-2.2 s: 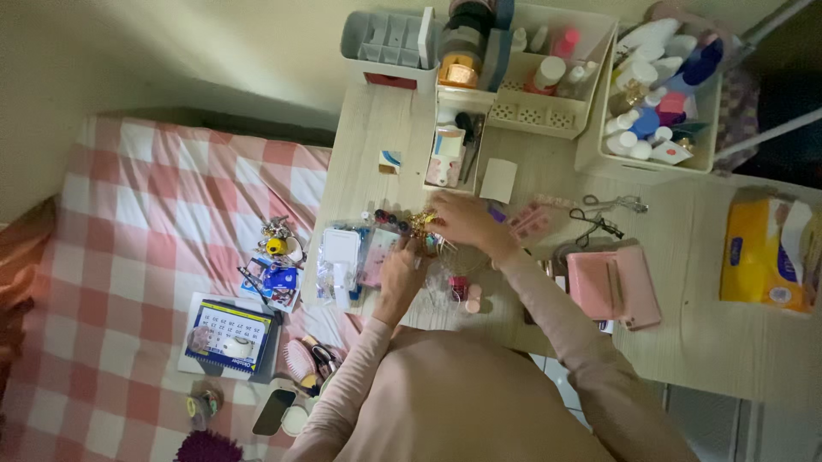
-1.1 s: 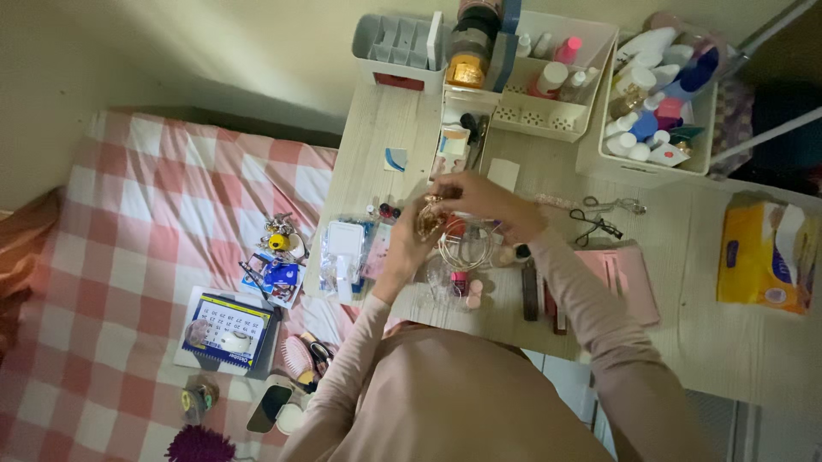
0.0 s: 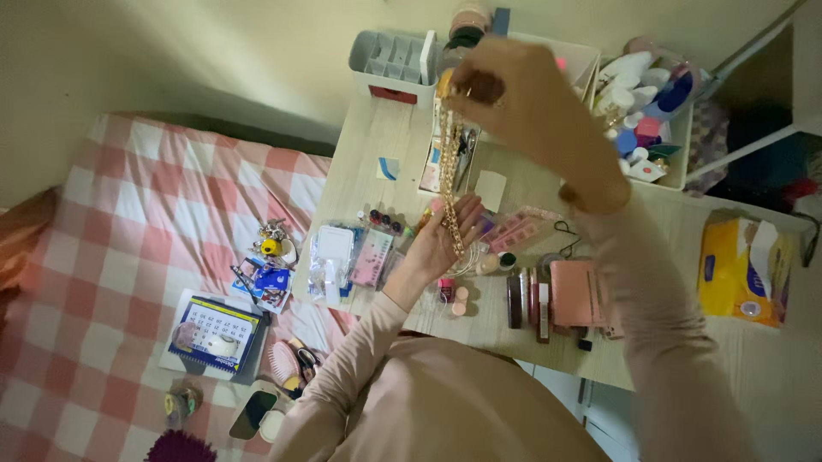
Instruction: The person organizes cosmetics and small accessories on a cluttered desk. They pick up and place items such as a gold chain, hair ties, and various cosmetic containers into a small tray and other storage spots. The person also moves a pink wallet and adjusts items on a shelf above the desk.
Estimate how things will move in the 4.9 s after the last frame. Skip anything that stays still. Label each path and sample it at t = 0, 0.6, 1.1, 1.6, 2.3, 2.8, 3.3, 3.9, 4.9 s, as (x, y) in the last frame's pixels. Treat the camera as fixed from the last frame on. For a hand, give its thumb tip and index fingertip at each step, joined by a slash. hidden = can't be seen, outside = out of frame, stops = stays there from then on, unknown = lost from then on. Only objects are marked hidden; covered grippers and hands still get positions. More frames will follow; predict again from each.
gold bead chain: (448, 173) (452, 218) (435, 199) (437, 161) (424, 113) stops
brown beaded bracelet: hidden hidden hidden hidden hidden hidden hidden (421, 223) (424, 176)
left hand: (438, 201)/(471, 192) (434, 196)/(467, 192) (450, 206)/(443, 218) (437, 170)/(430, 153) (420, 129)/(419, 127) (416, 116)/(415, 111) (401, 172)/(400, 165) (408, 219)/(402, 211) (421, 156)/(422, 141)
right hand: (446, 104)/(456, 80) (469, 262)/(474, 247) (457, 217)/(448, 215) (440, 158)/(428, 166) (425, 125)/(427, 122) (436, 117)/(429, 121) (438, 172)/(437, 160) (443, 226)/(442, 214) (443, 167)/(433, 173)

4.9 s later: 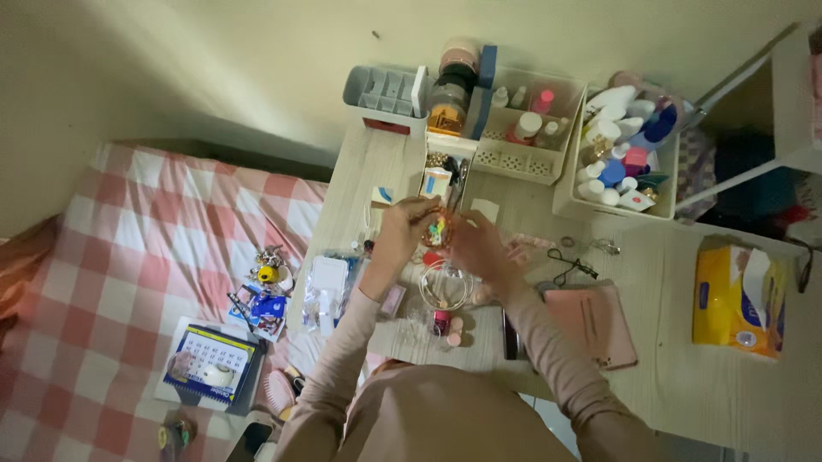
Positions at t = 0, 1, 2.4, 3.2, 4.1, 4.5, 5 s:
brown beaded bracelet: (438, 228) (438, 218) (449, 217) (447, 212) stops
coiled white cable: (444, 285) (444, 285) (444, 285) (444, 285) (439, 278) (467, 226) (498, 249)
left hand: (437, 213)/(437, 197) (433, 227)/(433, 215) (450, 228)/(442, 222) (450, 222)/(451, 216) (430, 270)/(435, 261) (443, 235)/(449, 228) (496, 248)/(485, 230)
right hand: (457, 216)/(446, 221) (454, 222)/(452, 213) (459, 199)/(453, 196) (449, 207)/(451, 203) (455, 276)/(456, 265) (498, 252)/(486, 249) (533, 253)/(524, 248)

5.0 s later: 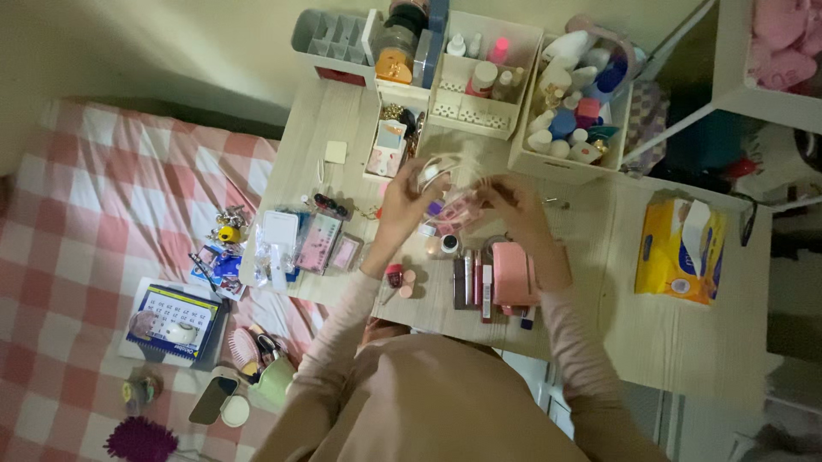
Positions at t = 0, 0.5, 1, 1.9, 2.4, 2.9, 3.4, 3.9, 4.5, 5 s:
coiled white cable: (451, 186) (472, 176) (451, 166) (455, 148) (581, 161) (667, 217) outside outside outside outside
left hand: (444, 182)/(435, 165) (446, 175)/(452, 166) (432, 177)/(426, 158) (426, 162)/(422, 146) (499, 177)/(505, 163) (616, 210)/(612, 213) (764, 214)/(747, 223) (809, 148)/(792, 157) (761, 154)/(748, 149) (816, 152)/(811, 146)
right hand: (485, 189)/(478, 185) (494, 157)/(484, 154) (485, 183)/(471, 179) (495, 150)/(477, 159) (578, 188)/(556, 172) (607, 241)/(586, 231) (773, 235)/(749, 226) outside outside outside

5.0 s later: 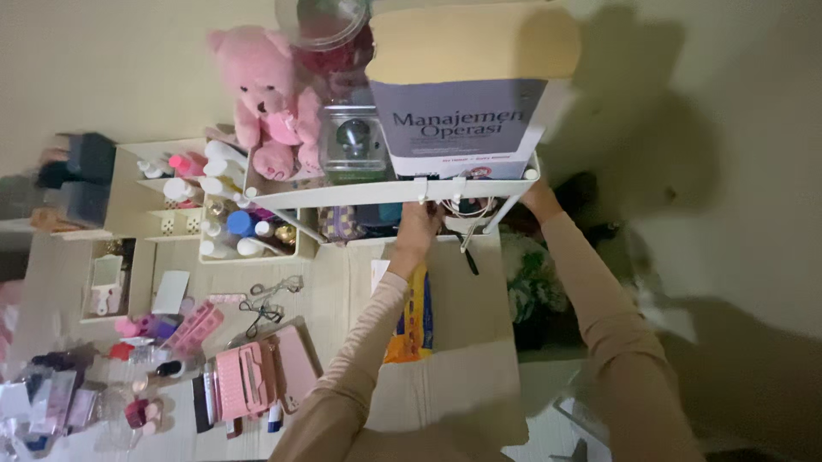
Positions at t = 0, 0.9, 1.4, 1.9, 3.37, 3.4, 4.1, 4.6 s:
coiled white cable: (469, 205) (478, 213) (479, 214) (467, 212) (509, 203) (510, 203) (505, 203) (498, 191)
left hand: (439, 209)/(435, 204) (461, 202)/(458, 191) (458, 197)/(453, 193) (452, 211)/(454, 203) (481, 190)/(473, 178) (481, 189)/(473, 178) (479, 193)/(475, 190) (492, 201)/(474, 199)
right hand: (490, 178)/(495, 153) (491, 168)/(496, 148) (488, 161)/(494, 143) (488, 159)/(493, 143) (502, 156)/(508, 146) (504, 156)/(510, 146) (501, 157)/(508, 149) (532, 152)/(539, 149)

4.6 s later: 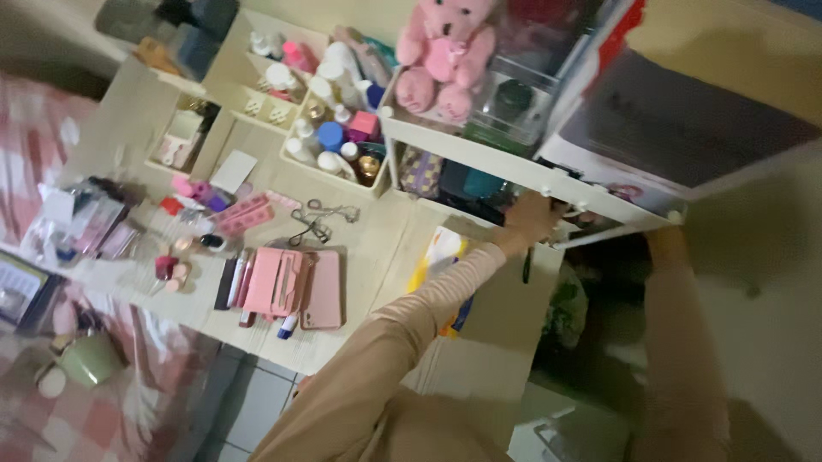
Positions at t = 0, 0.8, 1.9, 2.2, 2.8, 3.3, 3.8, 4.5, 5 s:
coiled white cable: (576, 200) (577, 174) hidden hidden hidden hidden hidden hidden hidden
black eyelash curler: (308, 227) (308, 227) (308, 227) (270, 198) (216, 207) (207, 191) (210, 135) (240, 39) (252, 46)
silver eyelash curler: (334, 210) (334, 210) (334, 210) (332, 209) (330, 205) (239, 188) (209, 111) hidden hidden
left hand: (567, 208)/(548, 199) (425, 240)/(426, 228) (160, 213)/(162, 218) (159, 206)/(165, 201) (203, 210)/(223, 204) (183, 176)/(209, 172) (208, 147)/(219, 133) (260, 76)/(260, 68) (285, 78)/(283, 68)
right hand: (630, 175)/(637, 175) (674, 232)/(666, 225) (317, 219)/(325, 212) (278, 207)/(283, 201) (321, 210)/(332, 193) (228, 180)/(230, 173) (176, 114)/(174, 88) (238, 38)/(237, 28) (248, 44)/(248, 34)

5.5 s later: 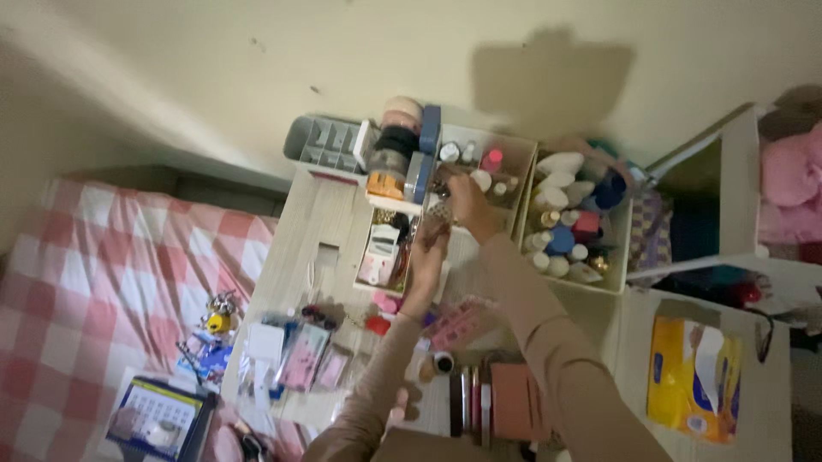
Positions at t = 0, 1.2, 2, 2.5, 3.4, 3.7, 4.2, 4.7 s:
gold bead chain: (384, 218) (384, 218) (354, 265) (328, 346) (410, 436) (417, 441) (411, 437) (411, 437)
brown beaded bracelet: (401, 272) (401, 272) (366, 334) (334, 418) outside outside outside outside
black eyelash curler: (439, 189) (430, 263) stops
small cream drawer tray: (387, 250) (391, 244) (354, 300) (325, 377) (385, 457) (389, 452) (384, 441) (383, 438)
peach makeup sponge: outside outside outside (381, 458) outside stops
small white tube: (397, 386) (397, 386) (397, 386) (397, 386) (397, 386) (397, 386) (392, 369) (378, 366)
left hand: (443, 236)/(443, 222) (375, 288)/(380, 299) (310, 376)/(320, 374) (270, 456)/(280, 452) outside outside/(332, 461) outside/(317, 458) outside/(319, 456)
right hand: (447, 194)/(439, 175) (453, 391)/(452, 374) (417, 459)/(411, 433) (391, 461)/(362, 442) (429, 460)/(427, 446) outside (399, 366)/(409, 358) (394, 371)/(397, 366)

